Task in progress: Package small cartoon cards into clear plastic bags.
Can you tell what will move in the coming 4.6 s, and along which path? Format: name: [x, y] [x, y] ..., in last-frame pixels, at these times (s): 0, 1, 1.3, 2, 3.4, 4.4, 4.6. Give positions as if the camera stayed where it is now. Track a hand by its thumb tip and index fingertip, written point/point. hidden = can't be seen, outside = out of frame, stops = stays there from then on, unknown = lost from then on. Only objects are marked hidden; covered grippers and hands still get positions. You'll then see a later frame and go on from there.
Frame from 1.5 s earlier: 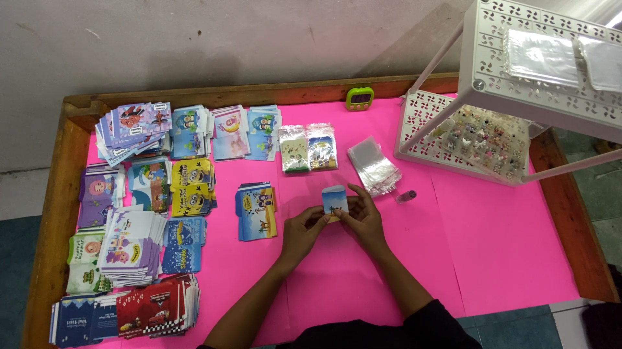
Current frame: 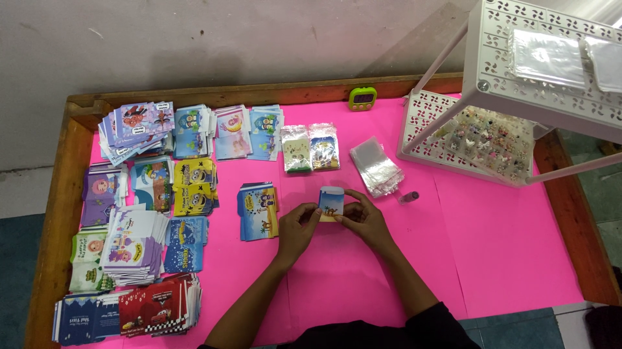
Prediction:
blue cartoon card: [331, 204] [335, 211] [335, 212] [337, 215] [339, 219] [335, 204] [333, 216]
left hand: [320, 210]/[321, 208] [323, 213]/[325, 213] [322, 213]/[324, 214] [324, 215]/[326, 215] [326, 217]/[328, 216] [323, 211]/[323, 208] [326, 210]/[318, 196]
right hand: [337, 222]/[345, 190] [336, 220]/[339, 209] [335, 219]/[340, 212] [338, 217]/[351, 221] [343, 208]/[349, 219] [344, 203]/[339, 205] [341, 209]/[336, 206]

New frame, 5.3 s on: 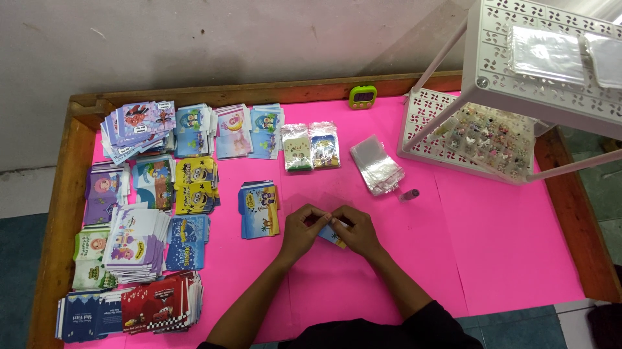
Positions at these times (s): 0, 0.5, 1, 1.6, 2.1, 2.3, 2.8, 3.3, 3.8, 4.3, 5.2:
blue cartoon card: [332, 232] [327, 225] [304, 201] [333, 224] [331, 231] [324, 222] [312, 213] [327, 216] [339, 214] [340, 201] [333, 198]
left hand: [330, 216]/[328, 216] [320, 207]/[322, 209] [290, 195]/[293, 200] [331, 214]/[328, 205] [325, 210]/[326, 213] [313, 204]/[315, 206] [298, 196]/[299, 199] [314, 203]/[313, 205] [326, 211]/[321, 208] [329, 210]/[328, 207] [325, 210]/[323, 211]
right hand: [332, 218]/[329, 218] [335, 219]/[335, 221] [342, 216]/[342, 220] [339, 210]/[332, 212] [332, 218]/[330, 219] [337, 215]/[334, 216] [356, 206]/[351, 206] [346, 206]/[348, 210] [343, 212]/[350, 194] [336, 215]/[347, 190] [358, 201]/[369, 182]

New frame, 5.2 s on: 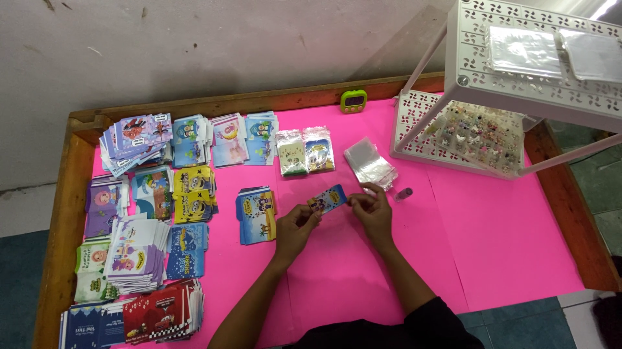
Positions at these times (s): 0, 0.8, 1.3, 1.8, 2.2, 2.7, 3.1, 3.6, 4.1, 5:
blue cartoon card: [328, 201] [322, 227] [324, 239] [322, 228] [332, 223] [336, 235] [337, 236] [336, 236] [330, 236] [334, 213]
left hand: [320, 213]/[318, 214] [319, 212]/[319, 211] [325, 217]/[324, 217] [314, 209]/[317, 212] [322, 216]/[319, 214] [331, 222]/[329, 216] [332, 223]/[331, 215] [331, 222]/[331, 215] [322, 215]/[323, 217] [320, 212]/[318, 205]
right hand: [353, 203]/[363, 184] [332, 221]/[331, 215] [328, 221]/[328, 220] [337, 217]/[335, 216] [339, 207]/[333, 208] [332, 218]/[331, 219] [334, 218]/[333, 221] [333, 219]/[331, 221] [331, 224]/[330, 225] [338, 212]/[340, 208]

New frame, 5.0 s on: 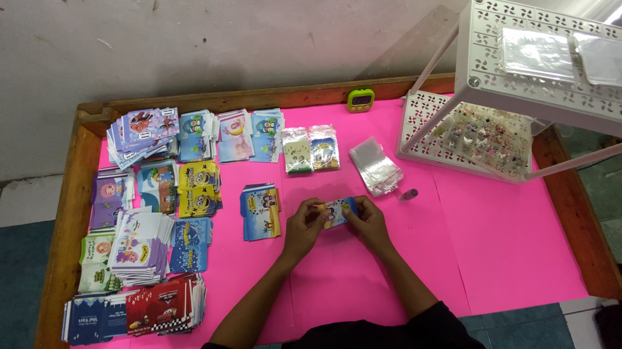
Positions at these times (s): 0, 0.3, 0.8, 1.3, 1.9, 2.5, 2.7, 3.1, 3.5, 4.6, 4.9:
blue cartoon card: [338, 212] [336, 203] [338, 201] [334, 204] [333, 206] [336, 208] [336, 208] [336, 208] [334, 207] [340, 228] [347, 216]
clear plastic bag: hidden hidden hidden hidden hidden [373, 165] [373, 168] [324, 197] [294, 194] [298, 198] [301, 197]
left hand: [324, 211]/[323, 204] [323, 210]/[322, 204] [335, 215]/[327, 210] [332, 216]/[324, 216] [323, 213]/[317, 198] [330, 218]/[329, 210] [329, 217]/[330, 209] [313, 205]/[310, 199] stops
right hand: [342, 210]/[344, 207] [334, 217]/[342, 196] [341, 216]/[351, 194] [358, 201]/[362, 184] [353, 202]/[359, 189] [360, 193]/[377, 180] [362, 193]/[382, 173] [338, 215]/[334, 200] [340, 218]/[332, 204] [331, 229]/[336, 214] [349, 207]/[353, 199]

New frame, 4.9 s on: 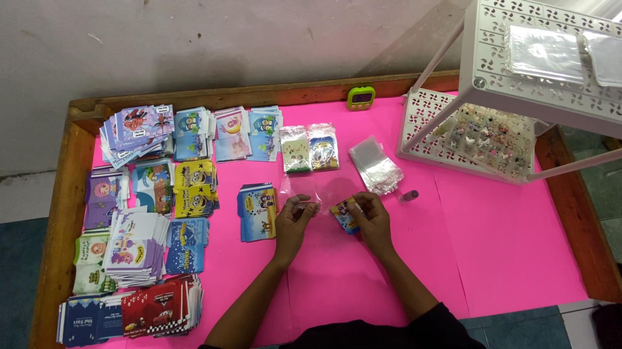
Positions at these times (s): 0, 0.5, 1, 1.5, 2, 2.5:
blue cartoon card: [347, 214] [353, 211] [341, 219] [334, 208] [332, 206] [325, 204]
clear plastic bag: [300, 195] [307, 197] [312, 205] stops
left hand: [312, 205]/[309, 197] [321, 210]/[318, 201] [325, 213]/[321, 203] [314, 206]/[309, 195] [324, 212]/[317, 199] [328, 213]/[318, 202]
right hand: [350, 206]/[354, 197] [357, 202]/[362, 193] [343, 207]/[344, 201] [340, 212]/[345, 196] stops

